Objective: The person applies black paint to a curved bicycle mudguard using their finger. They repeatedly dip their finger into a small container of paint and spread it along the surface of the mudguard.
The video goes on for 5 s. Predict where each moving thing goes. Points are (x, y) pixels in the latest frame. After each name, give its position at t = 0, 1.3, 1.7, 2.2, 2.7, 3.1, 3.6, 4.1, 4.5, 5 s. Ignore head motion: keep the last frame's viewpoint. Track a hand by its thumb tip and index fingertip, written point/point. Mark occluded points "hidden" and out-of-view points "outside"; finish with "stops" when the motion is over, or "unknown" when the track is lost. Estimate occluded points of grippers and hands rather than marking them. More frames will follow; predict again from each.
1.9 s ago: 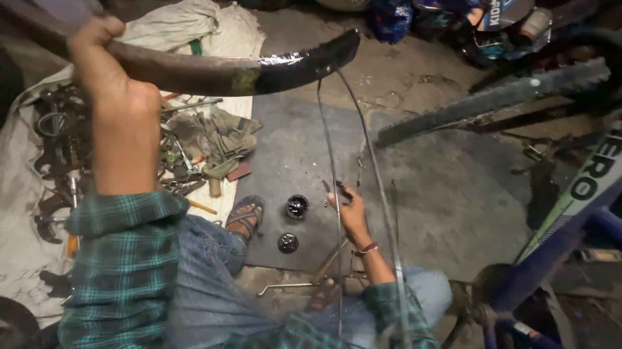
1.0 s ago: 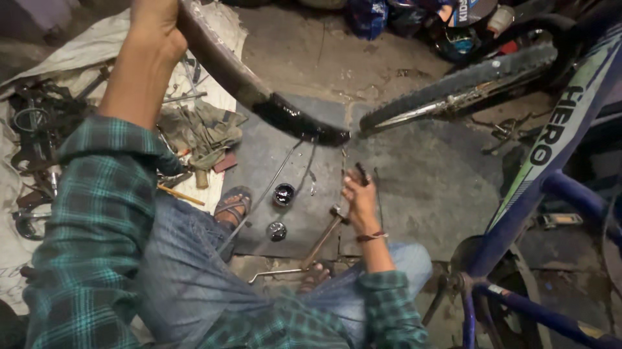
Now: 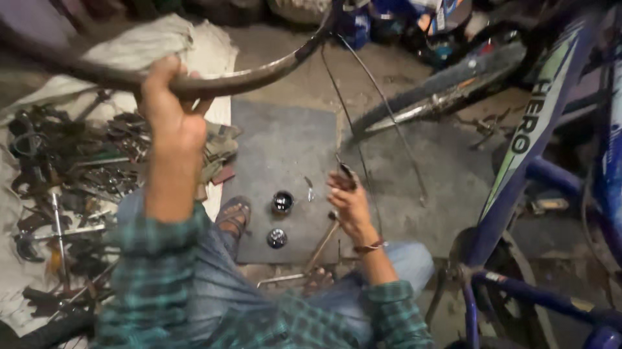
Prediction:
curved bicycle mudguard with wire stays: (194, 87) (224, 159) stops
left hand: (174, 56)/(171, 60) (185, 147)/(209, 146) (185, 146)/(209, 147) (187, 146)/(209, 147) (187, 147)/(211, 146) stops
right hand: (336, 191)/(343, 167) (300, 133)/(304, 95) (299, 132)/(305, 93) (293, 138)/(294, 103) (301, 140)/(313, 102) (294, 142)/(305, 102) (299, 141)/(309, 100) (289, 152)/(290, 117) (285, 163)/(279, 127) (284, 166)/(281, 131)

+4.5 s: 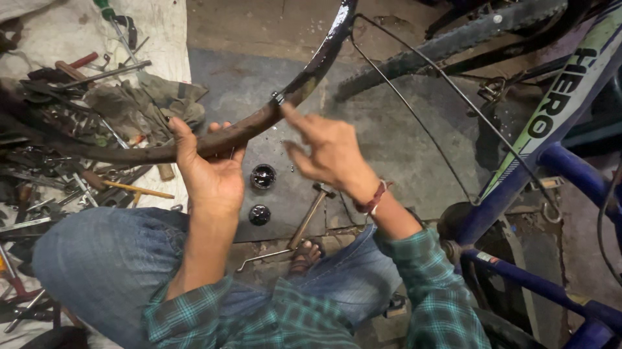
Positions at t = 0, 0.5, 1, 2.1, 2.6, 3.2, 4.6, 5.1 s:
right hand: (291, 144)/(285, 102) (290, 148)/(288, 107) (281, 154)/(271, 117) (273, 132)/(272, 99) (309, 114)/(318, 68) (312, 126)/(310, 81) (272, 156)/(256, 125) (263, 158)/(246, 123)

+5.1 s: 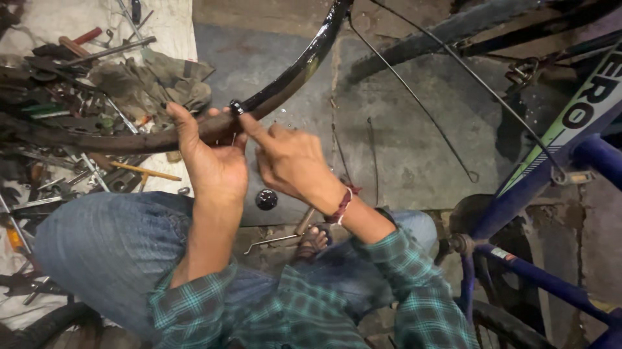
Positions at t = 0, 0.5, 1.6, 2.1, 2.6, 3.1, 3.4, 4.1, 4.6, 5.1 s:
curved bicycle mudguard with wire stays: (214, 128) (215, 131) (215, 128) (221, 127) (224, 131) (218, 129) (221, 125) (237, 110) (338, 47) (410, 45)
left hand: (169, 111)/(201, 110) (169, 113)/(202, 113) (169, 111)/(187, 104) (174, 114)/(190, 103) (179, 112)/(196, 104) (174, 112)/(192, 101) (175, 111)/(195, 100) (192, 99)/(225, 89) (279, 45)/(331, 31) (366, 113)/(383, 92)
right hand: (268, 145)/(252, 107) (275, 141)/(256, 101) (279, 140)/(259, 105) (362, 74)/(373, 9) (358, 72)/(371, 6) (324, 106)/(323, 57) (304, 118)/(293, 67) (314, 128)/(347, 100) (259, 124)/(292, 92) (267, 80)/(323, 50)

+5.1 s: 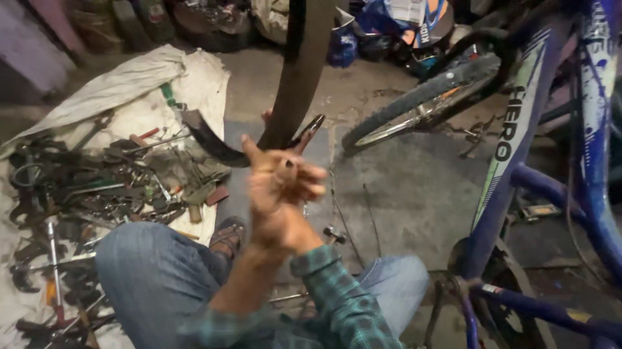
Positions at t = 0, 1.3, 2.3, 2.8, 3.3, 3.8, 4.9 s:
curved bicycle mudguard with wire stays: (292, 97) hidden (195, 112) (215, 125) (228, 125) stops
right hand: (251, 143)/(293, 120) (294, 228)/(284, 214) (297, 234)/(285, 230) (288, 182)/(300, 156) (283, 150)/(306, 123) (266, 153)/(274, 127) (265, 152)/(272, 129)

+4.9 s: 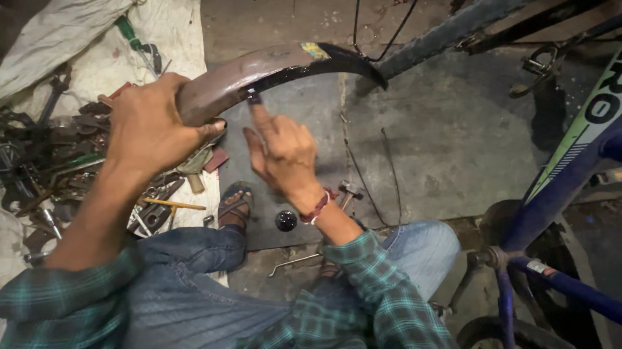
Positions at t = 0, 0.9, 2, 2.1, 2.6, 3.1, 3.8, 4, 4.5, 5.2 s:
left hand: (220, 130)/(184, 89) (222, 131)/(187, 86) (229, 141)/(194, 95) (227, 142)/(191, 97) (228, 141)/(192, 96) (226, 141)/(189, 95) (220, 143)/(187, 96) (218, 139)/(189, 91) (216, 141)/(188, 99) (192, 140)/(170, 68)
right hand: (255, 130)/(261, 100) (253, 134)/(258, 107) (263, 134)/(282, 94) (287, 122)/(308, 87) (262, 142)/(263, 115) (308, 119)/(331, 84) (322, 119)/(338, 125) (316, 118)/(350, 98) (256, 130)/(278, 95) (237, 119)/(236, 100)

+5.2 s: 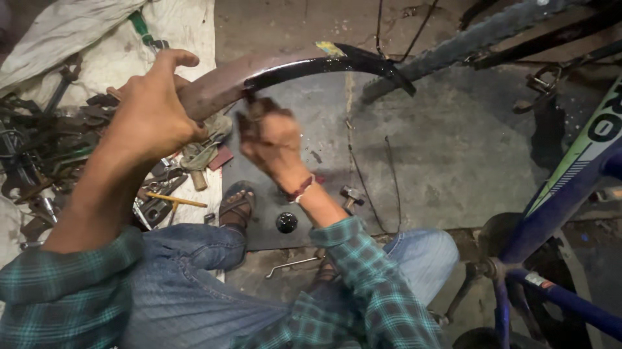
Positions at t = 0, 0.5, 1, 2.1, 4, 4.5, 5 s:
left hand: (202, 135)/(185, 63) (203, 129)/(185, 56) (205, 129)/(178, 58) (193, 114)/(180, 54) unknown
right hand: (247, 117)/(248, 99) (248, 110)/(252, 93) (239, 135)/(241, 118) (255, 128)/(251, 90) (292, 186)/(284, 183) (292, 182)/(283, 182) (292, 194)/(281, 184)

